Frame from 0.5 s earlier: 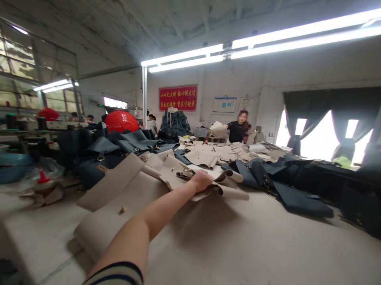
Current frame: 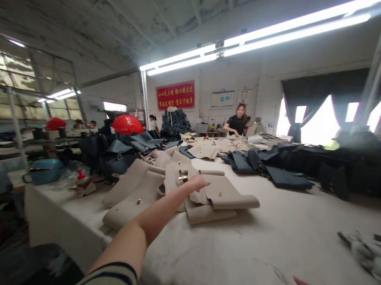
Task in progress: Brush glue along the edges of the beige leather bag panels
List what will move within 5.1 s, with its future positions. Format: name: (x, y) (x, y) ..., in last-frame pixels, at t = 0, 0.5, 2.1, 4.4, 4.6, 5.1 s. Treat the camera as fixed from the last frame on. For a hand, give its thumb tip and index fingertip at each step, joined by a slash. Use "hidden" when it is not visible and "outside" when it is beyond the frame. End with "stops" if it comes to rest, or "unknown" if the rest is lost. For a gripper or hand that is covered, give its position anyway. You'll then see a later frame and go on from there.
beige leather bag panel with gold clasp: (225, 194) hidden outside outside outside outside
beige leather bag panel with gold clasp: (208, 213) (217, 201) stops

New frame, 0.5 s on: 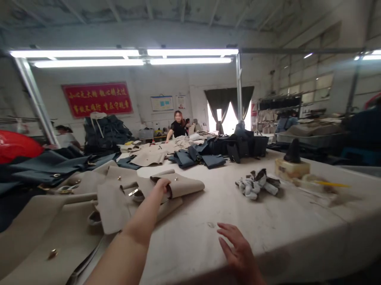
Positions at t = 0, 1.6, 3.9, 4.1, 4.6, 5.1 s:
beige leather bag panel with gold clasp: hidden (265, 210) (265, 212) (265, 213) (265, 215) (264, 219)
yellow-handled glue brush: (326, 184) (326, 184) (344, 175) (334, 188) (375, 188) (380, 226)
right hand: (222, 236)/(216, 232) (287, 264)/(269, 246) (337, 170)/(337, 175) (329, 188)/(329, 185) (364, 184)/(367, 185) (374, 216)/(377, 223)

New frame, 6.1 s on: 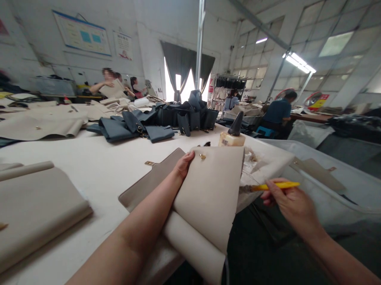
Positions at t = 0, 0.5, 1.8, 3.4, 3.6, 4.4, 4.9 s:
beige leather bag panel with gold clasp: (205, 202) (205, 201) (205, 201) (219, 155) (206, 157) (196, 200) (195, 200)
yellow-handled glue brush: (269, 187) (269, 212) (271, 222) hidden (317, 217) (261, 220) (259, 215)
left hand: (196, 152)/(198, 152) (196, 152)/(198, 151) (195, 151)/(197, 150) (200, 117)/(202, 117) (192, 122)/(191, 123) (178, 175)/(178, 175) (178, 175)/(175, 175)
right hand: (264, 181)/(263, 188) (264, 202)/(263, 214) (266, 217)/(262, 223) unknown

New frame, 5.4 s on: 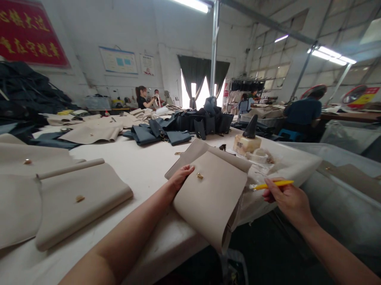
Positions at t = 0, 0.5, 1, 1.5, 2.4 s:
yellow-handled glue brush: (270, 185) (272, 222) (268, 225) (265, 227) (273, 218)
right hand: (263, 179)/(264, 190) (266, 214)/(268, 236) (265, 213)/(268, 228) (264, 211)/(266, 232) (272, 206)/(270, 227)

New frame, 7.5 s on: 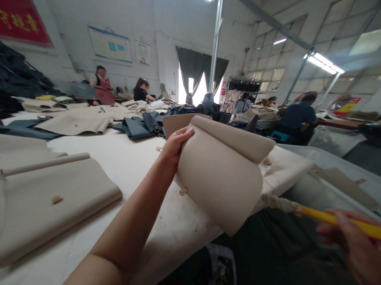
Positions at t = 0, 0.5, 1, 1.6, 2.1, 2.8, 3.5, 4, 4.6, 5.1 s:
beige leather bag panel with gold clasp: (220, 173) (218, 175) (217, 174) (219, 177) (215, 187) (209, 192) (208, 193) (205, 194) (214, 194) (214, 199)
yellow-handled glue brush: hidden (275, 213) (272, 221) (271, 218) (274, 233) (275, 228) (271, 211) (267, 253) (280, 214) (274, 196)
left hand: (197, 130)/(198, 130) (197, 140)/(197, 140) (195, 141)/(197, 139) (197, 142)/(199, 140) (192, 154)/(197, 149) (185, 161)/(188, 155) (185, 161)/(189, 156) (184, 160)/(188, 153) (209, 147)/(203, 144) (206, 155)/(201, 146)

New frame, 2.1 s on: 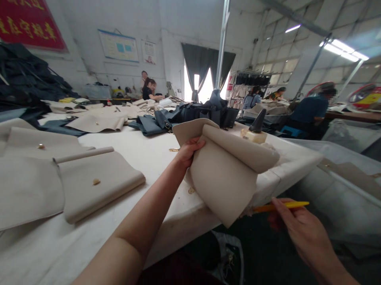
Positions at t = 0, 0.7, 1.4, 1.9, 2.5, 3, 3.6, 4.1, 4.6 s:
beige leather bag panel with gold clasp: (226, 170) (221, 175) (220, 175) (218, 175) (226, 175) (226, 178) (226, 181) (217, 180) (218, 179)
yellow-handled glue brush: (277, 207) (278, 202) (276, 190) (271, 219) (284, 192) (279, 180) (268, 175) (273, 172) (269, 173)
left hand: (207, 143)/(210, 140) (201, 149)/(202, 144) (201, 149)/(203, 145) (200, 148)/(202, 143) (222, 137)/(216, 135) (220, 142)/(214, 136) (232, 132)/(221, 131) (219, 126)/(212, 132) (216, 131)/(211, 132)
right hand: (271, 198)/(268, 208) (273, 194)/(273, 209) (272, 183)/(270, 191) (267, 211)/(265, 228) (280, 186)/(273, 192) (277, 168)/(275, 180) (266, 166)/(265, 173) (272, 164)/(272, 171) (265, 165)/(267, 173)

